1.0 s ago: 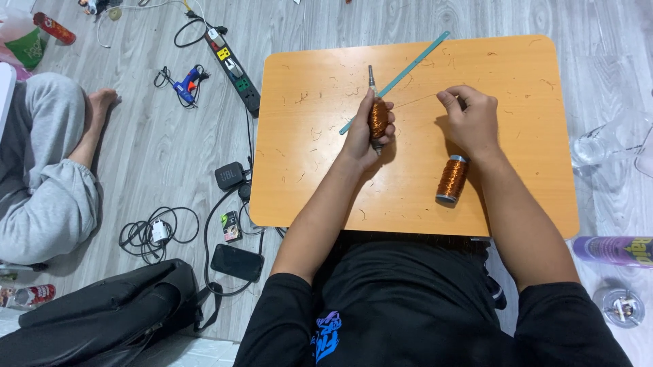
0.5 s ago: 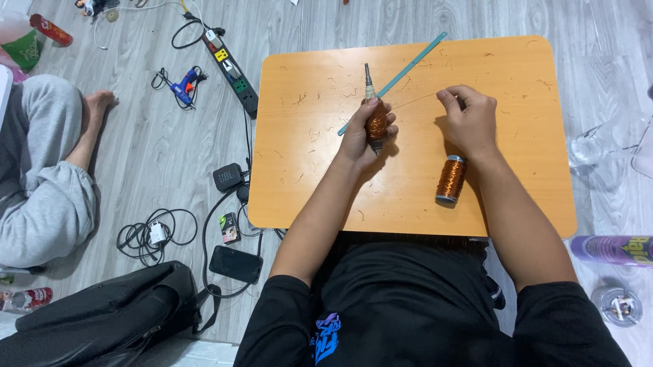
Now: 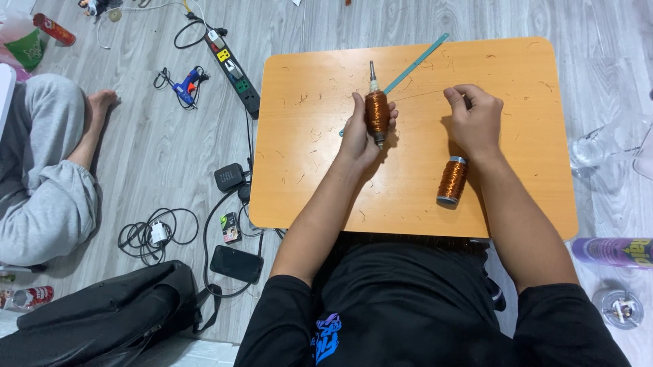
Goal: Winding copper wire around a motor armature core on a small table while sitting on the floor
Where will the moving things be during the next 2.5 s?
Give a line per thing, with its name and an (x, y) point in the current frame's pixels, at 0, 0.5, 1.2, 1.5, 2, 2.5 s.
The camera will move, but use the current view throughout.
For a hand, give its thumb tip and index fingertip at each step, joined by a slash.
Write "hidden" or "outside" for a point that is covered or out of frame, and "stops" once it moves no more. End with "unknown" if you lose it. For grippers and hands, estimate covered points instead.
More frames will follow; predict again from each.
left hand: (353, 93)/(382, 102) (376, 98)/(383, 100) (370, 94)/(383, 97) (358, 91)/(379, 100) (379, 95)/(384, 99) (382, 98)/(377, 103)

